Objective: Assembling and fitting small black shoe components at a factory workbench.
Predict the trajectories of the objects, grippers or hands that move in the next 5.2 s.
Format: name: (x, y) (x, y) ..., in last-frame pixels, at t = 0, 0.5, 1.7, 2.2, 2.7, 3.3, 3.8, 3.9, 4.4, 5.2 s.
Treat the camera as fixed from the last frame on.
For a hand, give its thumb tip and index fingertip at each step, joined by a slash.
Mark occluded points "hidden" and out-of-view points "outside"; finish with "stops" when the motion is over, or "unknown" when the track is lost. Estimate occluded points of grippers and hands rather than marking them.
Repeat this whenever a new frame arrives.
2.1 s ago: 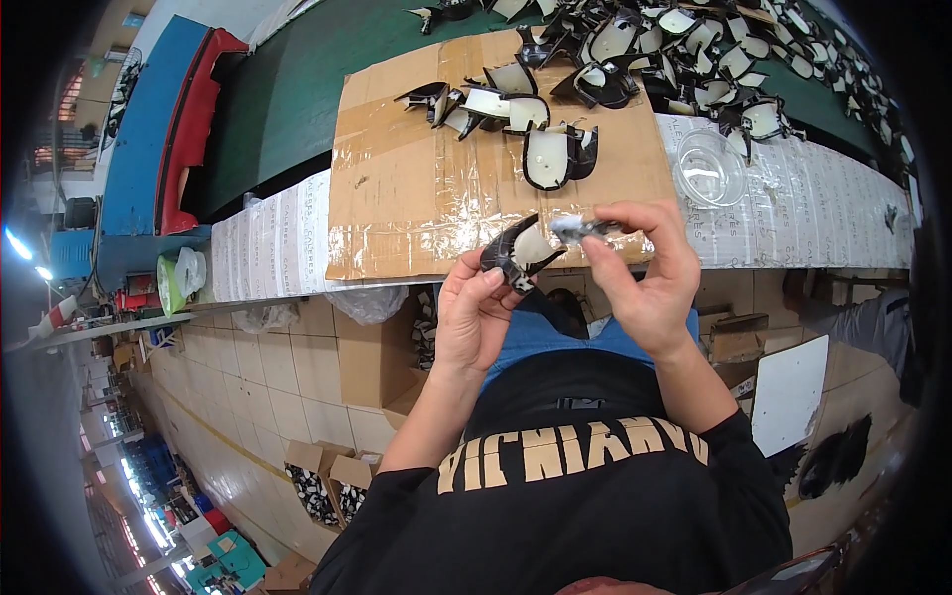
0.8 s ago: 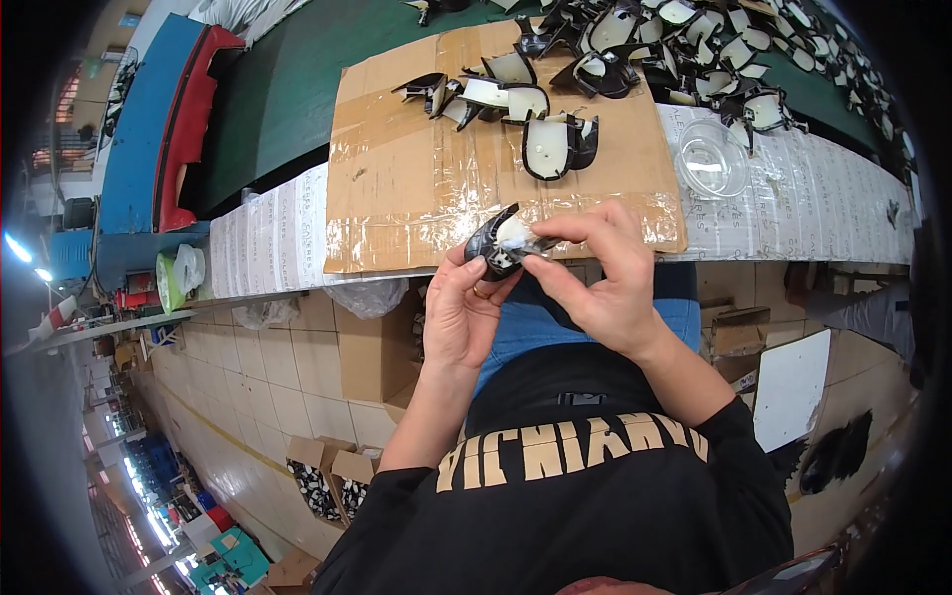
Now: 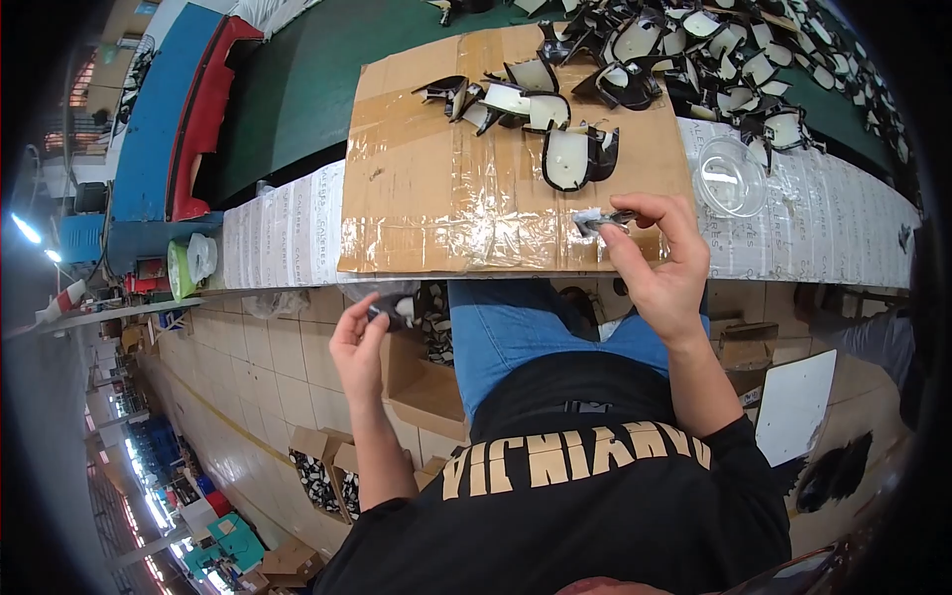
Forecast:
metal clip with white cotton pad: (599, 220) (604, 243) (568, 253) (573, 295) (573, 258) (612, 225) (572, 268) (578, 264) (604, 237) (621, 215)
black and cream shoe heel: (463, 100) (463, 100) (540, 241) (542, 245) (551, 262) (554, 265) (545, 261) (544, 259) (532, 255) hidden
left hand: (383, 316)/(376, 295) (432, 105)/(433, 70) (500, 246)/(516, 223) (501, 255)/(513, 227) (519, 271)/(533, 243) (516, 273)/(530, 247) (508, 263)/(528, 243) (506, 264)/(527, 245) (486, 256)/(516, 245) (391, 314)/(387, 299)
right hand: (606, 233)/(618, 204) (613, 259)/(626, 229) (585, 276)/(597, 242) (591, 311)/(597, 273) (585, 278)/(595, 247) (617, 245)/(633, 216) (581, 288)/(592, 257) (585, 282)/(597, 254) (613, 253)/(628, 222) (629, 227)/(639, 198)

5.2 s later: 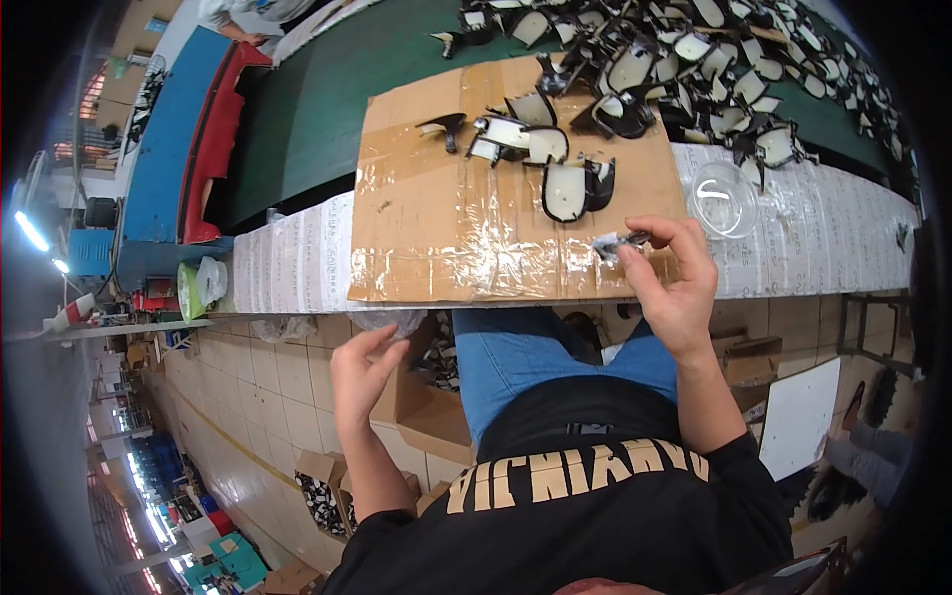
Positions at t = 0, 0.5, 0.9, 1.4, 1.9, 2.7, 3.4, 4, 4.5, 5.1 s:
metal clip with white cotton pad: (617, 242) (602, 278) (580, 271) (559, 300) (575, 291) (601, 253) (584, 263) (564, 292) (607, 259) (639, 250)
black and cream shoe heel: (445, 126) (437, 127) (489, 239) (542, 285) (536, 286) (550, 290) (553, 292) (542, 284) (528, 285) hidden
left hand: (399, 340)/(395, 326) (446, 145)/(436, 122) (458, 252)/(462, 229) (522, 306)/(526, 261) (522, 309)/(525, 263) (530, 317)/(530, 277) (532, 317)/(531, 275) (517, 301)/(525, 270) (492, 303)/(501, 273) (465, 200)/(451, 166)
right hand: (625, 254)/(634, 225) (611, 292)/(620, 261) (596, 289)/(601, 254) (579, 317)/(583, 288) (598, 307)/(605, 274) (609, 270)/(625, 242) (595, 280)/(610, 252) (570, 310)/(581, 278) (610, 275)/(618, 247) (647, 264)/(657, 231)

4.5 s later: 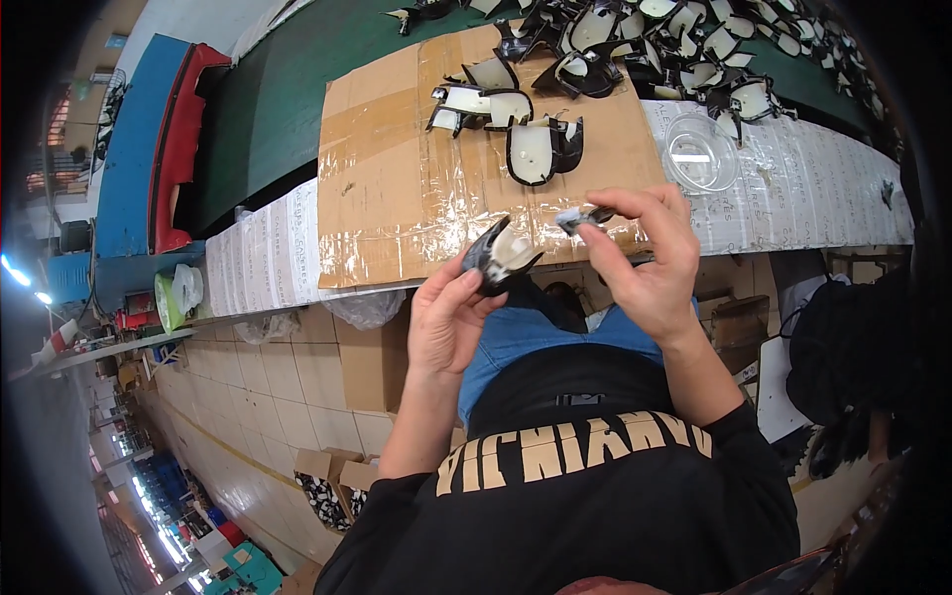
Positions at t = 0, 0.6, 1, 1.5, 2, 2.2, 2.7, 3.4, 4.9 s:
metal clip with white cotton pad: (582, 219) (615, 208) (723, 149) (704, 144) (695, 147) (688, 146) (657, 190) (555, 278) (580, 235)
black and cream shoe heel: (445, 119) (445, 119) (439, 125) (441, 206) (441, 204) (425, 201) (485, 233) (538, 261) (531, 261)
left hand: (466, 276)/(473, 244) (431, 174)/(414, 140) (434, 123)/(426, 106) (435, 220)/(427, 192) (435, 221)/(429, 196) (427, 221)/(418, 196) (497, 260)/(460, 205) (539, 283)/(515, 225) (531, 297)/(506, 227)
right hand: (587, 236)/(592, 205) (625, 222)/(632, 187) (729, 159)/(736, 135) (698, 153)/(702, 133) (701, 157)/(705, 134) (696, 159)/(700, 134) (678, 197)/(679, 161) (575, 299)/(576, 259) (592, 251)/(601, 215)

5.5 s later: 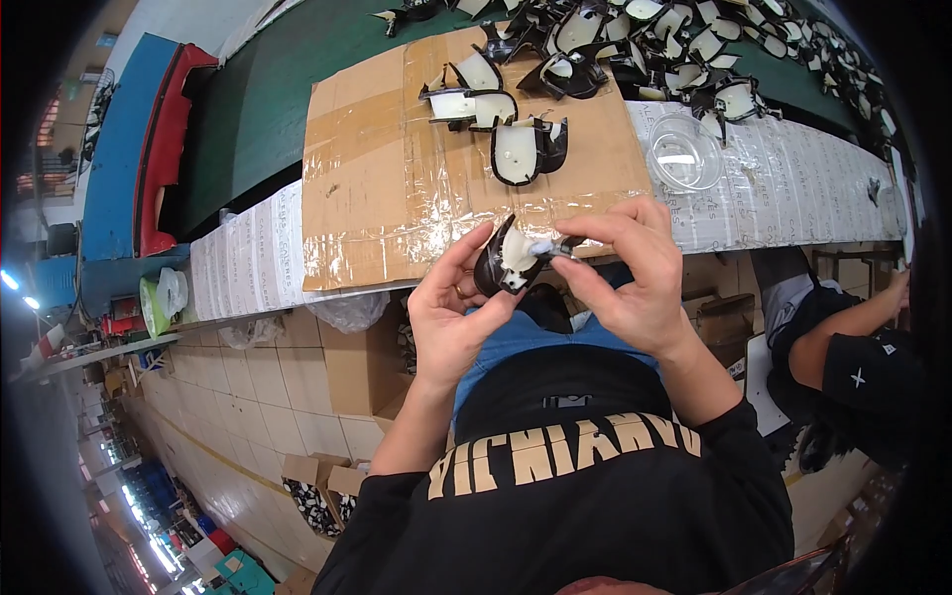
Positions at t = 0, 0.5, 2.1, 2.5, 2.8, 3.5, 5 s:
metal clip with white cotton pad: (552, 247) (603, 204) (524, 247) (553, 236) (538, 234) (574, 217) (577, 212)
black and cream shoe heel: (510, 257) (392, 329) hidden hidden hidden hidden hidden
black and cream shoe heel: (515, 153) (515, 153) (503, 233) (503, 235) (514, 244) (515, 238) hidden
left hand: (509, 296)/(482, 223) (396, 354)/(385, 309) (477, 248)/(490, 215) (478, 246)/(493, 217) (490, 262)/(504, 231) (483, 252)/(503, 226) (442, 245)/(434, 214)
right hand: (563, 266)/(568, 231) (611, 220)/(620, 185) (545, 262)/(549, 229) (570, 258)/(581, 217) (552, 255)/(561, 219) (583, 231)/(598, 199) (585, 226)/(594, 192)

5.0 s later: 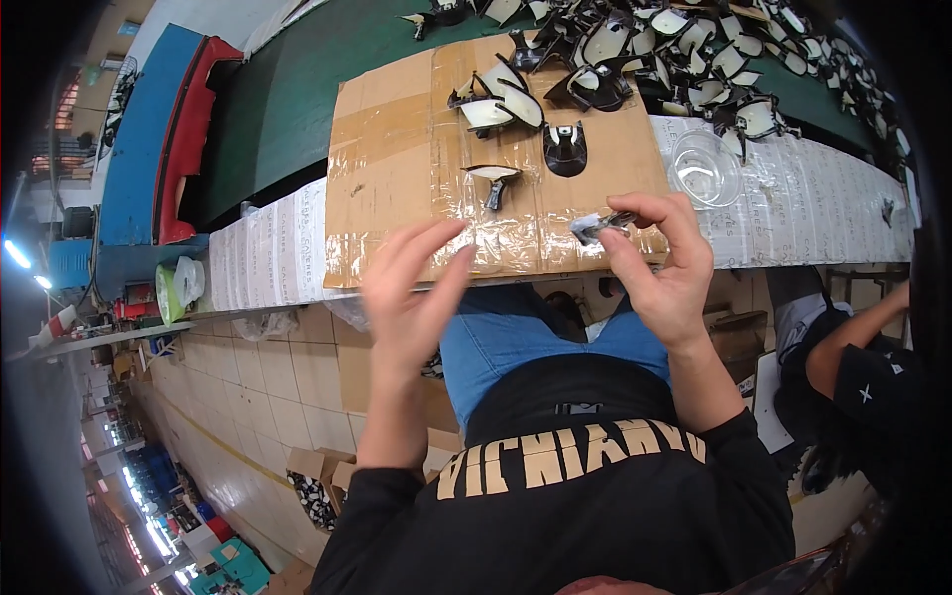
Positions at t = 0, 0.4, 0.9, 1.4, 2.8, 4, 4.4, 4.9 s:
metal clip with white cotton pad: (598, 225) (610, 240) (554, 247) (552, 285) (554, 269) (601, 218) (611, 249) (578, 240)
black and cream shoe heel: (494, 180) (457, 190) (513, 242) (516, 253) (522, 257) hidden hidden hidden
black and cream shoe heel: (483, 113) (483, 113) (483, 113) (483, 113) (483, 113) (483, 113) (478, 111) (455, 197)
left hand: (465, 251)/(459, 220) (463, 202)/(448, 176) (492, 261)/(494, 239) (490, 269)/(492, 244) (497, 278)/(494, 261) (384, 310)/(371, 291) (501, 136)/(490, 84) (443, 221)/(438, 190)
right hand: (605, 239)/(616, 206) (617, 254)/(628, 222) (570, 272)/(582, 236) (572, 302)/(577, 262) (567, 290)/(578, 255) (607, 233)/(618, 202) (617, 263)/(630, 233) (590, 257)/(599, 224)

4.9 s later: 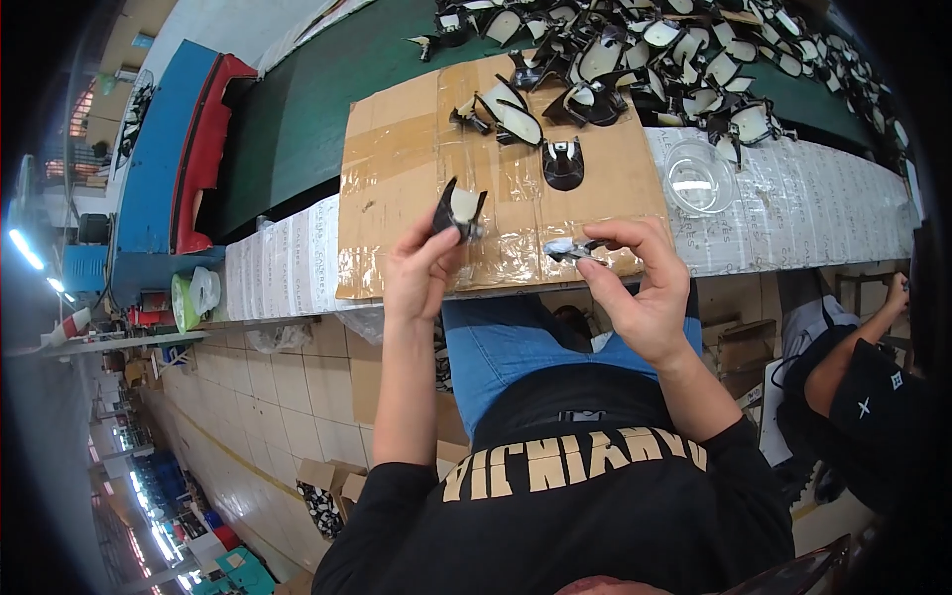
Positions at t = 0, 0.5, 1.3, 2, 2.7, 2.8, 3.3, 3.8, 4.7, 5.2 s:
metal clip with white cotton pad: (573, 248) (536, 279) (558, 257) (572, 263) (584, 249) (593, 242) (557, 270) (591, 229) (641, 235) (651, 225)
black and cream shoe heel: (460, 211) (521, 267) (534, 280) (529, 272) (527, 271) (528, 272) (534, 280) (513, 291) hidden hidden
left hand: (449, 234)/(445, 205) (499, 288)/(501, 245) (517, 306)/(515, 261) (499, 292)/(508, 254) (495, 290)/(500, 255) (494, 289)/(501, 256) (514, 304)/(517, 263) (489, 315)/(494, 274) (569, 174)/(552, 155) (580, 214)/(575, 179)
right hand: (586, 265)/(592, 233) (554, 294)/(554, 264) (572, 278)/(582, 246) (579, 280)/(589, 247) (589, 263)/(597, 233) (599, 255)/(607, 225) (563, 290)/(572, 256) (596, 244)/(608, 212) (649, 251)/(662, 212) (657, 243)/(673, 210)

